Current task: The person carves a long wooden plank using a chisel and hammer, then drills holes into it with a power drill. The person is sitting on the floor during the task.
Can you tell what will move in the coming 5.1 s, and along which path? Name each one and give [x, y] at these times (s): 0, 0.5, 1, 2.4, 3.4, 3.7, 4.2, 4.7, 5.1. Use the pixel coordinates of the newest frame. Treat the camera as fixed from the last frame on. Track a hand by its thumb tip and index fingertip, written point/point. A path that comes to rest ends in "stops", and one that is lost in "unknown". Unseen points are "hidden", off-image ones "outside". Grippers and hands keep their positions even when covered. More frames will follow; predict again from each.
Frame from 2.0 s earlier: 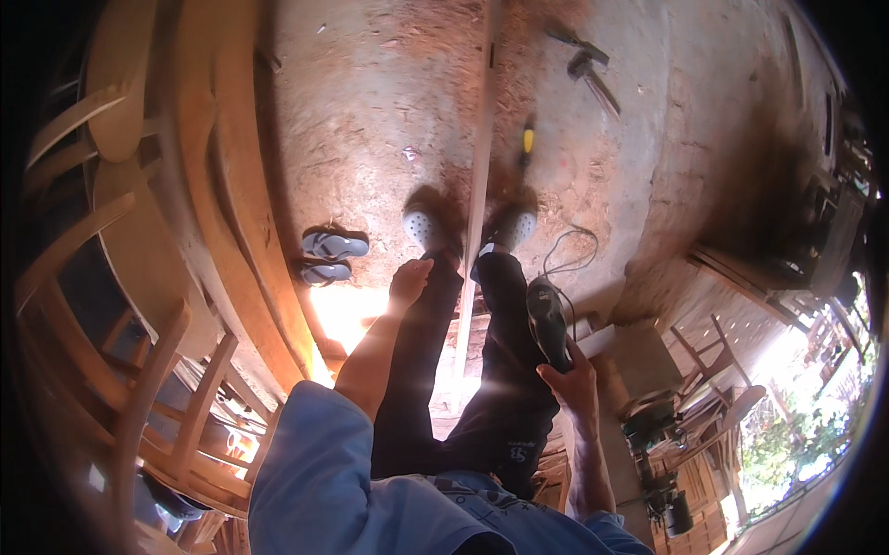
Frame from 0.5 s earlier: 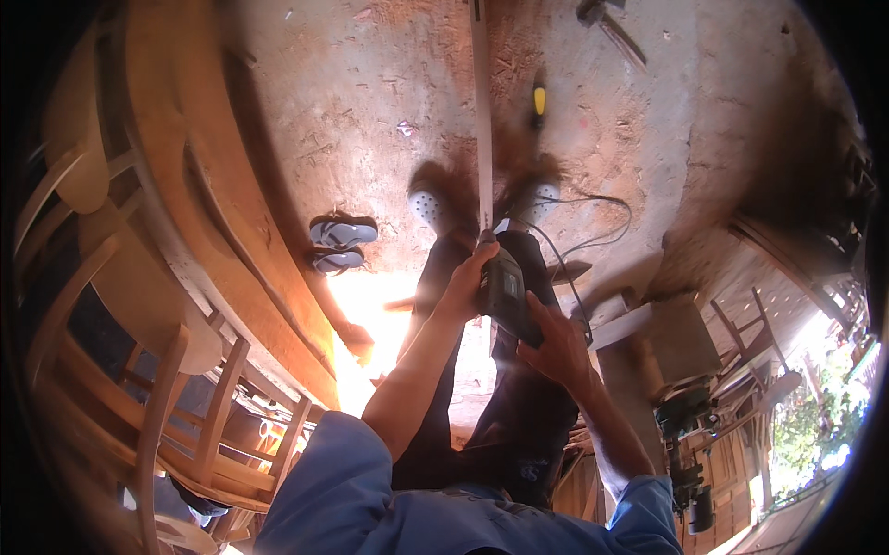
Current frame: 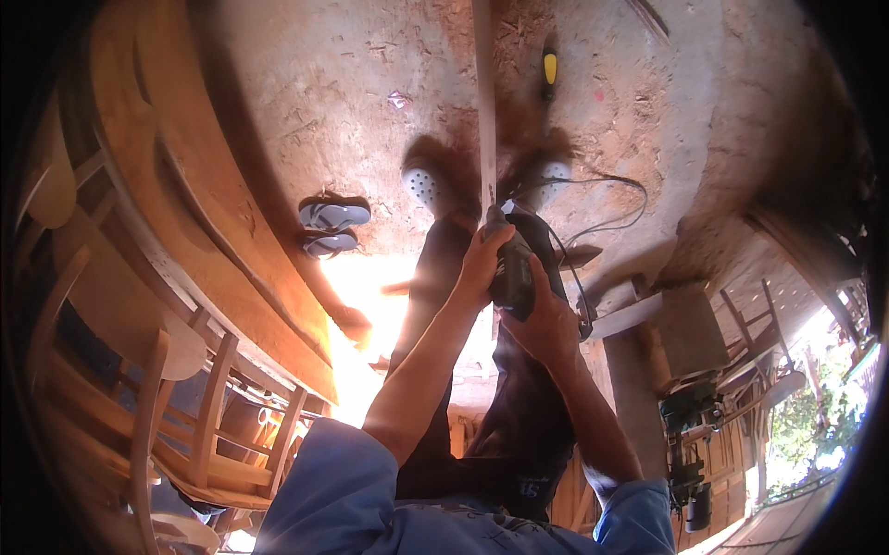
dark corded power drill: [513, 273] [511, 267] [510, 265] [507, 267] [490, 281] stops
yellow pencil: hidden hidden hidden hidden hidden hidden [531, 195] [510, 189] [510, 187]
left hand: [509, 227]/[508, 225] [509, 222]/[508, 223] [508, 219]/[507, 219] [505, 216]/[506, 219] [480, 232]/[489, 233] stops
right hand: [507, 313]/[536, 255] [505, 306]/[535, 249] [504, 303]/[534, 247] [498, 307]/[532, 252] [679, 343]/[717, 255] [610, 284]/[607, 224] [512, 182]/[514, 171] [496, 175]/[502, 167] [496, 173]/[501, 165]

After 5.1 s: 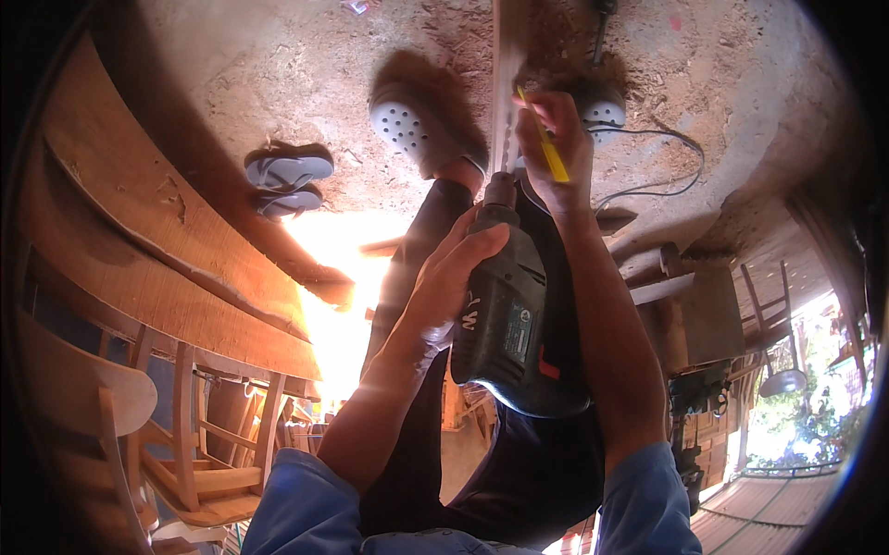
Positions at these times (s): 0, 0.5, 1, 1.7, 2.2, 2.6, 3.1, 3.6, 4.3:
dark corded power drill: [503, 305] [503, 304] [484, 302] stops
yellow pencil: [545, 139] [543, 141] [540, 163] [534, 180] [533, 180] [534, 181] [557, 112] [543, 159] [542, 164]
left hand: [492, 229]/[500, 210] [493, 225]/[503, 206] [476, 218]/[491, 203] stops
right hand: [521, 114]/[530, 101] [521, 112]/[527, 106] [518, 139]/[525, 138] [515, 165]/[522, 167] [514, 161]/[523, 164] [515, 159]/[521, 158] [523, 93]/[535, 90] [517, 139]/[531, 138] [518, 149]/[531, 149]

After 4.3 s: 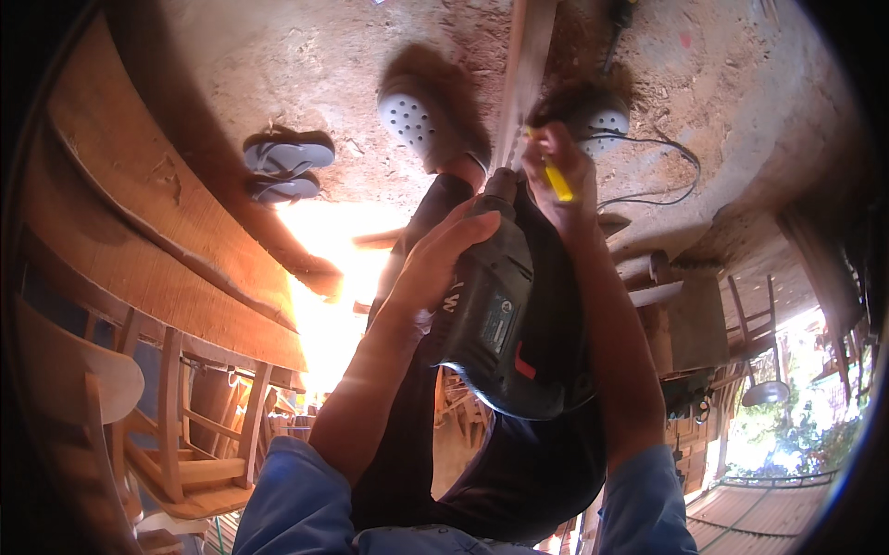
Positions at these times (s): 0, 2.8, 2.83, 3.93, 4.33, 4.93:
dark corded power drill: [488, 298] [518, 288] [523, 280] [534, 275] stops
left hand: [483, 213]/[497, 204] [514, 203]/[523, 214] [520, 200]/[529, 212] [545, 201]/[545, 209] stops
right hand: [526, 150]/[539, 151] [514, 355]/[564, 293] [517, 351]/[569, 288] [528, 337]/[555, 308] [528, 340]/[585, 271] [528, 334]/[581, 269]

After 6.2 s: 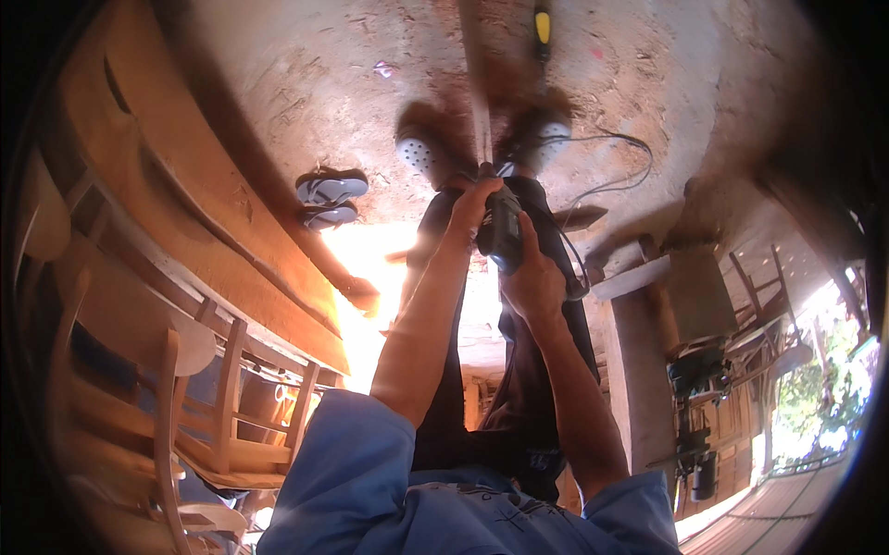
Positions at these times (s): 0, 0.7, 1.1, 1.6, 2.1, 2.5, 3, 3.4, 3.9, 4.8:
left hand: [494, 179]/[499, 189] [496, 172]/[505, 182] [498, 176]/[505, 184] [501, 185]/[508, 193] [500, 192]/[490, 189] [501, 193]/[492, 185] [500, 188]/[488, 182] [506, 182]/[495, 170] [505, 194]/[489, 180] [497, 183]/[476, 174]
right hand: [508, 263]/[527, 212] [512, 253]/[526, 202] [518, 257]/[527, 203] [521, 267]/[530, 211] [511, 253]/[526, 203] [509, 250]/[524, 200] [509, 245]/[525, 198] [505, 249]/[524, 201] [508, 260]/[526, 209] [505, 246]/[523, 194]

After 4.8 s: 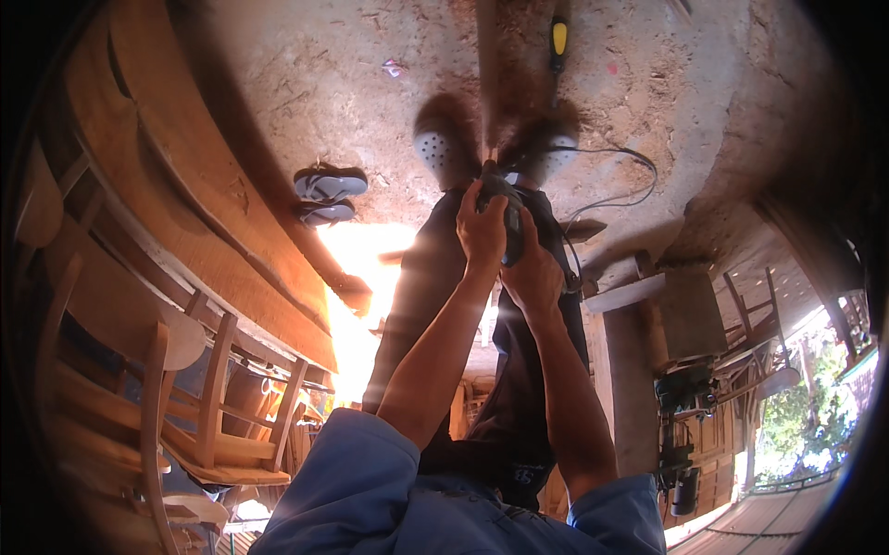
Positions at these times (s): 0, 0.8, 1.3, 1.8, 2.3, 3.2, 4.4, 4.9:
dark corded power drill: [510, 221] [507, 236] [509, 218] [504, 214] [508, 243] [518, 248] [506, 248] [506, 247]
left hand: [501, 195]/[480, 183] [511, 217]/[481, 192] [499, 189]/[482, 179] [503, 177]/[503, 180] [492, 203]/[494, 200] [503, 194]/[510, 196] stops
right hand: [504, 258]/[526, 208] [503, 273]/[527, 223] [512, 250]/[527, 204] [516, 248]/[526, 198] [516, 291]/[535, 233] [535, 309]/[549, 248] [513, 294]/[535, 234] [511, 295]/[535, 234]

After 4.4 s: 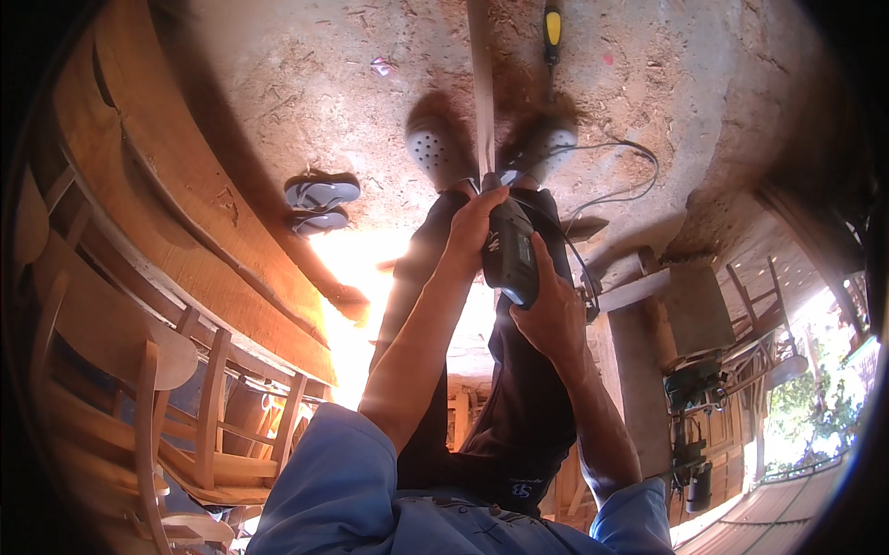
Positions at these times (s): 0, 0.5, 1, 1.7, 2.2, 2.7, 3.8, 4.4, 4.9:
dark corded power drill: [510, 248] [509, 248] [509, 247] [506, 250] [507, 252] [505, 250] [510, 244] [506, 236] [509, 228]
right hand: [519, 297]/[540, 232] [516, 298]/[540, 232] [517, 298]/[539, 233] [508, 295]/[539, 251] [512, 302]/[539, 248] [511, 301]/[539, 247] [514, 291]/[539, 239] [512, 279]/[537, 231] [515, 268]/[538, 222]

